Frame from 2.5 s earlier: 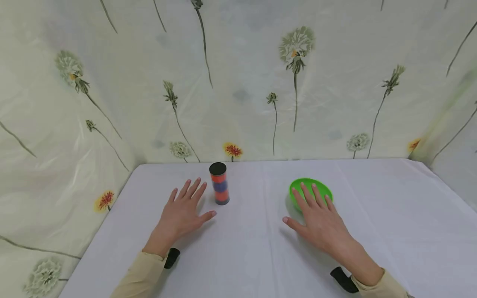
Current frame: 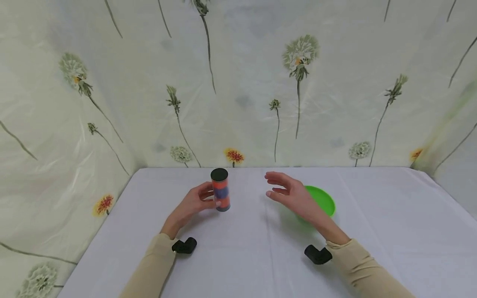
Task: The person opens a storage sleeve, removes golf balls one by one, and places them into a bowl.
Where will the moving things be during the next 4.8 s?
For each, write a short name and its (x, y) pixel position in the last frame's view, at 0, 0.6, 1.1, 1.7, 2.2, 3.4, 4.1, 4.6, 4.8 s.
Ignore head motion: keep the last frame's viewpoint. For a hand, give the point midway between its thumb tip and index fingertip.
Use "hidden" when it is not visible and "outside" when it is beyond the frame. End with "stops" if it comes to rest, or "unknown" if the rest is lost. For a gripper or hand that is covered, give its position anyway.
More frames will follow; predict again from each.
clear plastic golf ball sleeve: (221, 191) (221, 191) (222, 192) (229, 196) (234, 199) (237, 202) (235, 205) stops
black round cap: (219, 174) (219, 174) (220, 175) (230, 175) (239, 178) (251, 186) (253, 192) (255, 196) (256, 196)
orange golf ball: (220, 183) (220, 183) (221, 184) (229, 185) (237, 188) (246, 193) (245, 198) stops
blue golf ball: (221, 193) (222, 193) (222, 193) (229, 196) (234, 199) (237, 202) (235, 206) stops
orange golf ball: (223, 202) (223, 202) (224, 202) (229, 208) (230, 211) (229, 213) (224, 212) stops
left hand: (231, 192) (234, 190) (234, 190) (241, 194) (246, 197) (249, 202) (246, 205) stops
right hand: (274, 182) (274, 179) (271, 180) (269, 181) (266, 181) (259, 187) (259, 192) (260, 196) (261, 196)

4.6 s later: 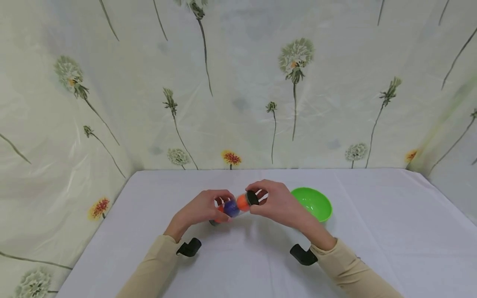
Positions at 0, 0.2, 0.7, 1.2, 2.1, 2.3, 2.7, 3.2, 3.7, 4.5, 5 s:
clear plastic golf ball sleeve: (231, 209) (231, 209) (232, 206) (233, 206) (232, 208) (231, 208) (230, 208) (227, 204) (228, 202) (226, 202) (223, 203)
orange golf ball: (244, 202) (244, 202) (244, 200) (246, 200) (244, 203) (244, 203) (243, 204) (239, 199) (239, 196) (235, 195) (232, 196)
blue golf ball: (231, 209) (231, 209) (232, 206) (233, 206) (232, 208) (231, 208) (230, 208) (227, 205) (228, 202) (226, 202) (222, 203)
left hand: (243, 209) (244, 209) (244, 206) (245, 207) (243, 208) (243, 209) (241, 208) (239, 204) (239, 202) (237, 202) (234, 204)
right hand: (257, 198) (258, 198) (259, 196) (260, 197) (260, 199) (259, 200) (261, 198) (267, 192) (267, 192) (265, 195) (260, 194)

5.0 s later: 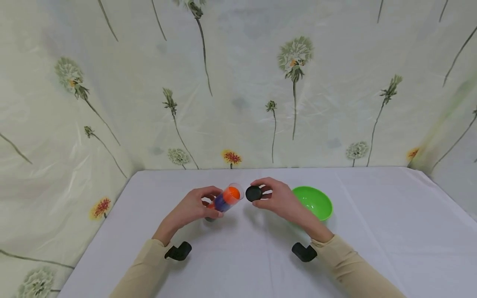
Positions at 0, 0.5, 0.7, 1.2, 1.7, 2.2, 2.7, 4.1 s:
black round cap: (253, 194) (247, 192) (246, 193) (247, 196) (245, 194) stops
right hand: (260, 193) (255, 192) (254, 192) (254, 194) (252, 193) (254, 192) (253, 189) (243, 199)

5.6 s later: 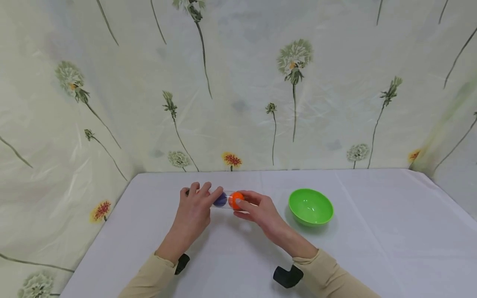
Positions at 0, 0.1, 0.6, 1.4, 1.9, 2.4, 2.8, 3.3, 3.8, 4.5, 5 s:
orange golf ball: (236, 200) (237, 201) (241, 201) (255, 201) (279, 196) (298, 192) (309, 195) (310, 203) (307, 206) stops
blue golf ball: (220, 199) (219, 199) (210, 197) (213, 198) (214, 199) stops
right hand: (245, 195) (245, 195) (249, 195) (262, 198) (284, 193) (304, 190) (314, 192) (316, 201) (314, 204) (308, 194) (286, 193)

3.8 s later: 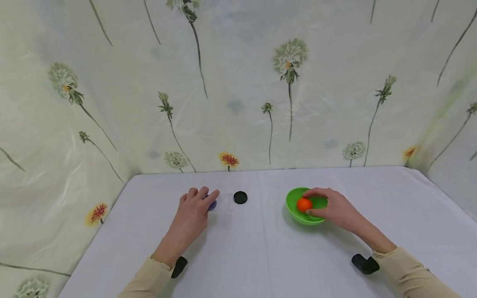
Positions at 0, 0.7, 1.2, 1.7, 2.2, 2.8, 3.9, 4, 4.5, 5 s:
blue golf ball: (210, 203) (210, 202) (212, 202) (213, 202) (214, 200) (217, 201) (246, 204) (248, 203) (253, 200) (267, 201)
right hand: (311, 202) (305, 193) (283, 192) (266, 194) (253, 196) (246, 200) (250, 200) (250, 200) (257, 197) (270, 199)

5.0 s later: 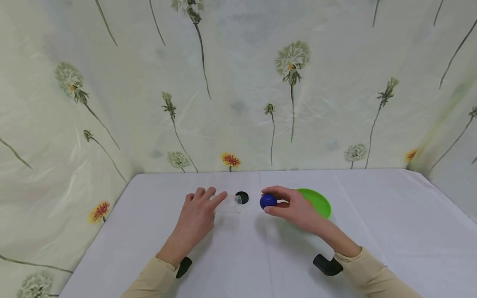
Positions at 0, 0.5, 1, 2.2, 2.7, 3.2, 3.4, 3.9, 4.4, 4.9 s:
blue golf ball: (268, 201) (289, 196) (306, 193) (316, 205) (308, 204) stops
right hand: (271, 200) (292, 195) (310, 191) (322, 200) (323, 200) (318, 196) (311, 194) (288, 194) (268, 198) (254, 200)

